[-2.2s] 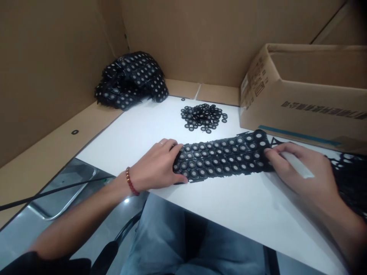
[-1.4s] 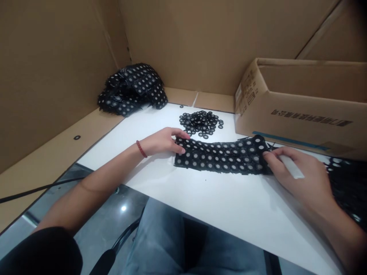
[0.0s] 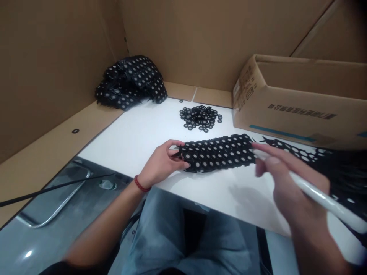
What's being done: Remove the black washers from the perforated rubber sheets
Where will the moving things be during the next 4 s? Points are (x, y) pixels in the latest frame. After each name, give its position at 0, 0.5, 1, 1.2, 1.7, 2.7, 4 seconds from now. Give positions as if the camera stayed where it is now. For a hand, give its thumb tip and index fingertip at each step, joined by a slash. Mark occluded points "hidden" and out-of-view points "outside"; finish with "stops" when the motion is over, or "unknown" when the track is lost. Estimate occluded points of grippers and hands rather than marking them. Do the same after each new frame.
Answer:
white pen-shaped tool: (313, 191) (240, 186) (236, 187) (228, 186) (249, 190) (232, 191) (244, 185)
left hand: (191, 166)/(186, 147) (189, 168)/(185, 152) (187, 168)/(184, 155) (187, 168)/(183, 154) (189, 164)/(184, 149) (186, 171)/(183, 153) (191, 169)/(182, 150)
right hand: (267, 157)/(257, 146) (213, 173)/(214, 174) (210, 173)/(210, 175) (202, 175)/(202, 177) (220, 174)/(220, 175) (206, 178)/(206, 180) (218, 170)/(217, 172)

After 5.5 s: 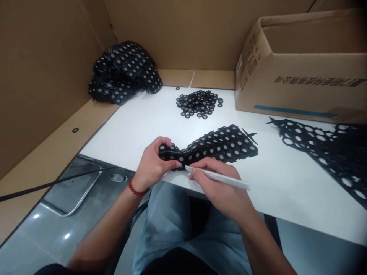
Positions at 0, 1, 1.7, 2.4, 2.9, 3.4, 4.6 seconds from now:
white pen-shaped tool: (218, 177) (243, 176) (248, 178) (247, 177) (245, 179) (246, 181) (262, 184)
left hand: (181, 164)/(171, 147) (184, 160)/(176, 139) (174, 148)/(155, 132) (182, 156)/(174, 154) (188, 160)/(182, 149) (191, 161)/(182, 146) (197, 166)/(188, 165)
right hand: (196, 171)/(192, 175) (214, 162)/(211, 164) (219, 164)/(216, 164) (221, 164)/(216, 166) (215, 166)/(212, 166) (217, 166)/(212, 166) (229, 167)/(226, 168)

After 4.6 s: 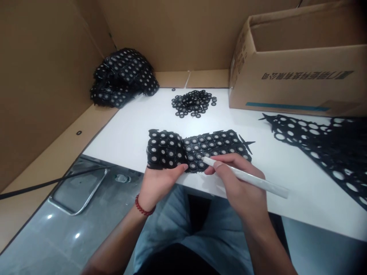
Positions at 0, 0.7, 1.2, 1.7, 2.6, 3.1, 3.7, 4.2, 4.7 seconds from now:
black perforated rubber sheet with washers: (194, 150) (197, 146) (197, 146) (199, 147) (204, 148) (200, 146) (198, 148) (189, 149) (189, 148)
white pen-shaped tool: (244, 176) (242, 178) (241, 179) (239, 177) (249, 180) (243, 177) (253, 181) (269, 186) (267, 186)
right hand: (215, 162)/(212, 163) (213, 166)/(207, 167) (212, 167)/(206, 168) (212, 167)/(207, 172) (219, 167)/(213, 166) (214, 167)/(208, 170) (221, 165)/(216, 168) (234, 166)/(228, 168) (233, 167)/(227, 167)

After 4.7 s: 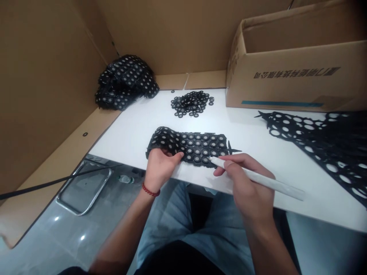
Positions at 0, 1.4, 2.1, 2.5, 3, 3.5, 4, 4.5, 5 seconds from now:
black perforated rubber sheet with washers: (186, 145) (197, 145) (195, 145) (191, 149) (196, 144) (196, 144) (195, 146) stops
white pen-shaped tool: (256, 177) (243, 180) (258, 184) (250, 184) (248, 183) (244, 184) (261, 183) (249, 184) (249, 184)
left hand: (184, 153)/(177, 160) (198, 157)/(190, 156) (187, 151)/(182, 152) (190, 162)/(182, 163) (196, 158)/(192, 156) (196, 159)/(188, 164) (191, 154)/(184, 152) (197, 161)/(191, 155) (198, 163)/(194, 153)
right hand: (226, 161)/(220, 162) (214, 166)/(208, 170) (229, 165)/(221, 164) (220, 166)/(214, 168) (220, 166)/(212, 166) (214, 167)/(207, 170) (227, 163)/(220, 164) (221, 167)/(213, 167) (219, 169)/(211, 169)

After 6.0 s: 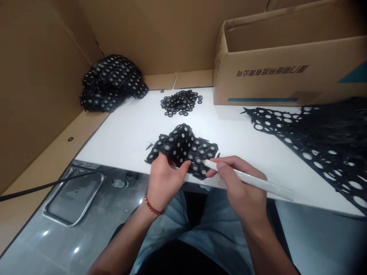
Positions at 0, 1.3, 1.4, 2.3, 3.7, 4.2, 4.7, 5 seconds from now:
black perforated rubber sheet with washers: (183, 147) (195, 145) (194, 145) (191, 148) (187, 147) stops
white pen-shaped tool: (248, 179) (270, 182) (266, 181) (257, 182) (266, 179) (259, 181) (294, 181) (265, 184)
left hand: (188, 160)/(178, 152) (204, 155)/(203, 160) (204, 155)/(203, 157) (207, 157)/(203, 167) (207, 155)/(205, 165) (206, 158)/(202, 167) (200, 151)/(198, 160) (203, 152)/(200, 159)
right hand: (220, 161)/(213, 165) (237, 163)/(229, 160) (232, 164)/(226, 160) (225, 167)/(219, 170) (234, 163)/(226, 162) (228, 165)/(221, 168) (271, 154)/(258, 146) (226, 159)/(228, 158)

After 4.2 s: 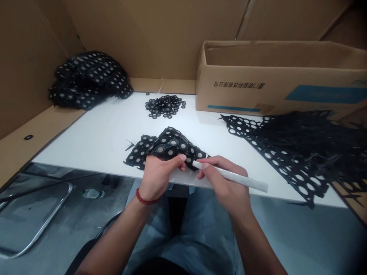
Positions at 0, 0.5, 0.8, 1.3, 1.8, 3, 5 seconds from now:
white pen-shaped tool: (230, 176) (257, 174) (236, 178) (232, 179) (241, 187) (235, 182) hidden
left hand: (186, 157)/(182, 165) (180, 150)/(178, 159) (183, 151)/(181, 158) (193, 156)/(190, 151) (191, 153)/(186, 151) (190, 155)/(185, 163) (155, 152)/(156, 139)
right hand: (205, 163)/(199, 166) (239, 152)/(230, 145) (204, 157)/(205, 157) (212, 158)/(209, 152) (215, 167)/(213, 167) (209, 166)/(207, 168) (180, 132)/(179, 132)

